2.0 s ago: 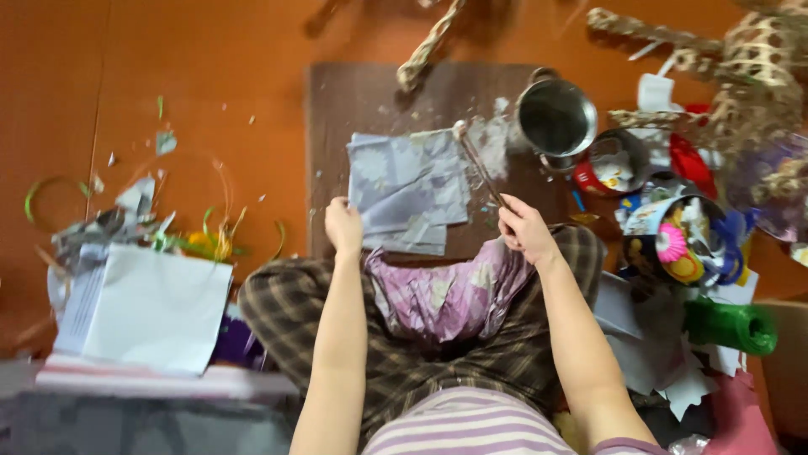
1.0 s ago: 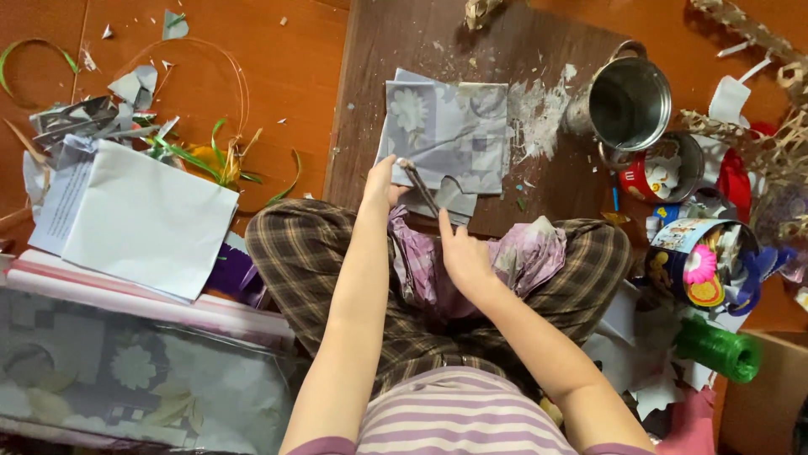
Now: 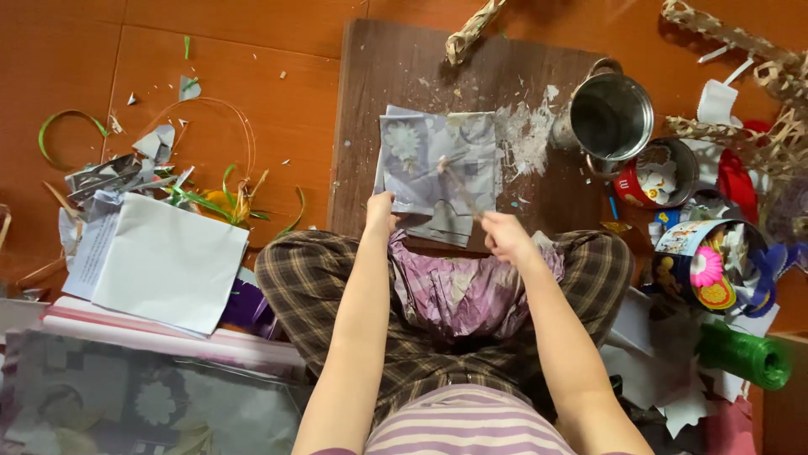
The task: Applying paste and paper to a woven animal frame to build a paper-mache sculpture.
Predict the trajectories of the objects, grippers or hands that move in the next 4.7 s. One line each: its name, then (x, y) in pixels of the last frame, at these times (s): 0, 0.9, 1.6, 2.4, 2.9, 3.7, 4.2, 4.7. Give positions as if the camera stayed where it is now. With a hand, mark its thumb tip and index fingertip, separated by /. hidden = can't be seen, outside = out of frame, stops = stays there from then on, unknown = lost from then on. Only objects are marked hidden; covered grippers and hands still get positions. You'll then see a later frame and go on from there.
wooden paste brush: (461, 190) (447, 188) (467, 186) (445, 233) (609, 184) (609, 151) (581, 164) (633, 174)
grey floral paper sheet: (438, 166) (438, 166) (439, 169) (440, 179) (441, 182) (432, 175) (429, 177) (435, 171)
right hand: (484, 219)/(477, 215) (458, 206)/(454, 188) (488, 218)/(482, 208) (476, 268)/(467, 256) (599, 227)/(598, 217) (568, 200)/(579, 190) (585, 197)/(593, 183) (640, 189)/(637, 174)

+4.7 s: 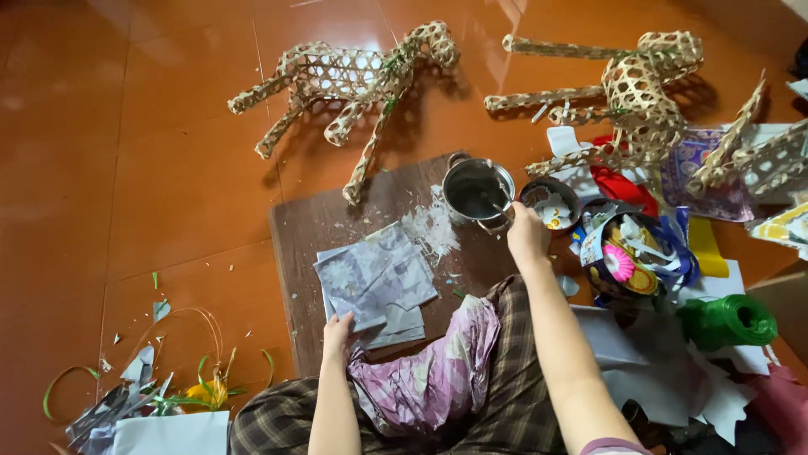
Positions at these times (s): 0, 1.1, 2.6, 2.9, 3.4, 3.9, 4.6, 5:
wooden paste brush: (504, 209) (487, 223) stops
grey floral paper sheet: (374, 277) (364, 287) (362, 287) (361, 288) (351, 269) (370, 300) (364, 282) (400, 267)
left hand: (350, 308)/(348, 309) (339, 320)/(335, 320) (341, 320)/(338, 322) (339, 326)/(327, 315) (331, 297)/(333, 269) (333, 306)/(359, 292) (330, 255)/(346, 241) (304, 168)/(283, 171)
right hand: (519, 216)/(510, 207) (425, 297)/(421, 294) (425, 299)/(420, 296) (422, 299)/(418, 296) (419, 290)/(417, 285) (398, 296)/(407, 241) (393, 282)/(390, 290) (445, 273)/(421, 275)

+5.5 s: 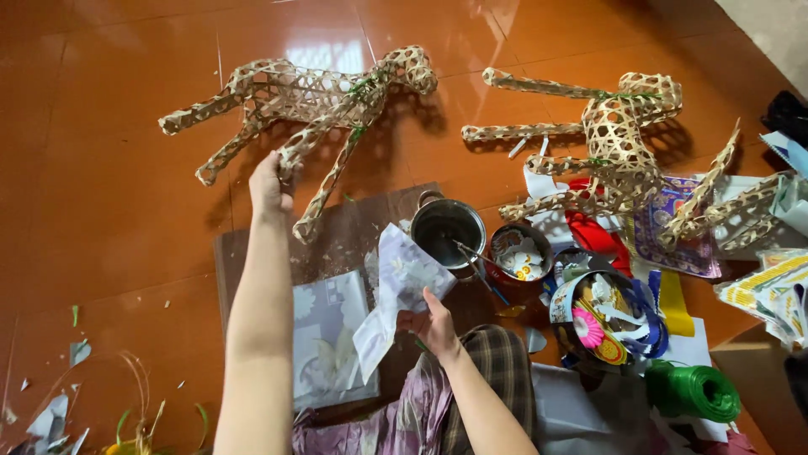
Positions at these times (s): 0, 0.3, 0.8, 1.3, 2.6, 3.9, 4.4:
grey floral paper sheet: (401, 284) (393, 270) (406, 272) (459, 278) (457, 263) (475, 262) (345, 271)
woven bamboo animal frame: (316, 97) (257, 150) (144, 288) (170, 264) (203, 395) (236, 372) (201, 394)
left hand: (272, 149)/(274, 156) (208, 209)/(209, 207) (205, 376)/(208, 338) (270, 310)/(217, 293) (100, 285)/(106, 292) (221, 291)/(222, 296) (237, 297)/(234, 287)
right hand: (430, 275)/(417, 324) (422, 269)/(403, 280) (431, 278)/(406, 269) (494, 276)/(467, 300) (491, 273)/(468, 270) (510, 270)/(489, 277) (357, 345)/(345, 339)

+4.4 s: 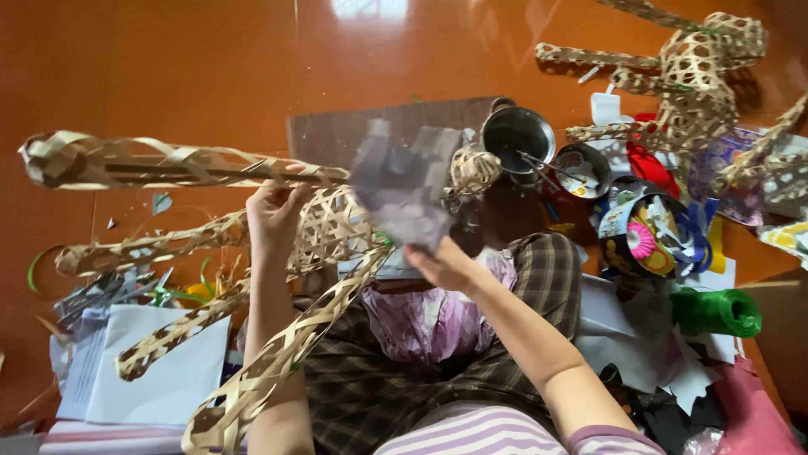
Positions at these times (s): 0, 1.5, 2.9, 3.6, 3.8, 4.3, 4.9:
grey floral paper sheet: (403, 183) (365, 215) (381, 210) (374, 226) (371, 228) (371, 218) (381, 207)
woven bamboo animal frame: (328, 227) (313, 238) (327, 233) (336, 234) (334, 236) (331, 227) (330, 224)
left hand: (314, 182)/(308, 174) (320, 201)/(320, 204) (332, 202)/(327, 210) (342, 192)/(349, 192) (342, 183)/(347, 186) (337, 172)/(331, 158) (356, 202)/(358, 190)
right hand: (406, 255)/(394, 249) (416, 162)/(415, 159) (393, 207)/(383, 202) (386, 250)/(376, 210) (377, 253)/(366, 213) (377, 232)/(364, 208) (371, 208)/(366, 194)

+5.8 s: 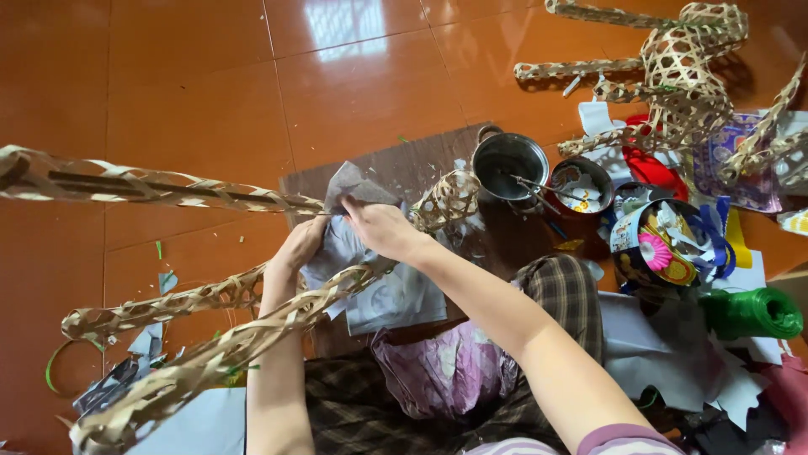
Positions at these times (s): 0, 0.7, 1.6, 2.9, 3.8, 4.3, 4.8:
grey floral paper sheet: (347, 238) (347, 234) (343, 228) (344, 237) (325, 233) (328, 231) (350, 271)
woven bamboo animal frame: (326, 265) (324, 262) (318, 262) (320, 276) (300, 274) (303, 267) (317, 289)
left hand: (322, 220)/(331, 226) (321, 214)/(337, 222) (352, 275)/(343, 244) (398, 269)/(367, 262) (372, 286)/(372, 281) (328, 281)/(330, 279) (375, 247)/(357, 231)
right hand: (347, 219)/(340, 199) (345, 217)/(344, 200) (345, 209)/(342, 169) (346, 201)/(336, 168) (336, 187)/(328, 156) (342, 204)/(333, 170) (365, 253)/(351, 221)

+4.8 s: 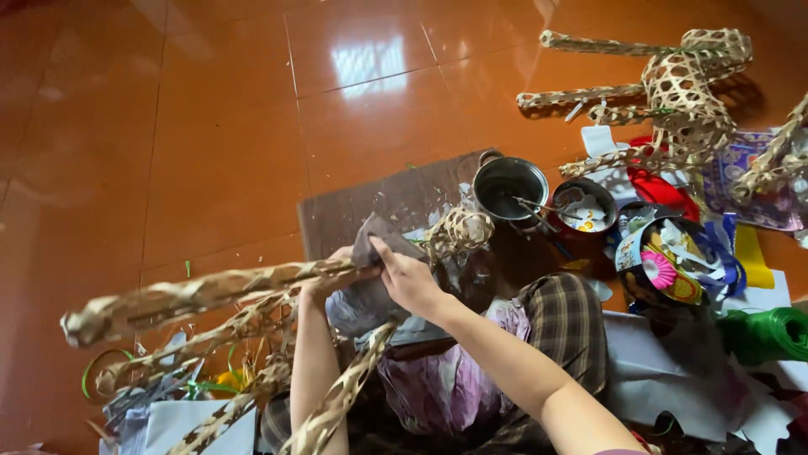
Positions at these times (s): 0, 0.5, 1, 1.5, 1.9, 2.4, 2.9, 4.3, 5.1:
left hand: (394, 263)/(378, 247) (393, 271)/(386, 260) (385, 281)/(378, 271) (389, 275)/(385, 251) (384, 269)/(371, 272) (382, 265)/(373, 244) (379, 262)/(379, 240) (364, 247)/(369, 236) (361, 244)/(366, 237)
right hand: (385, 269)/(371, 238) (388, 248)/(391, 224) (393, 239)/(402, 245) (392, 236)/(401, 248) (393, 236)/(395, 234) (376, 280)/(365, 245) (371, 252)/(370, 270) (379, 284)/(383, 247) (387, 301)/(397, 268)

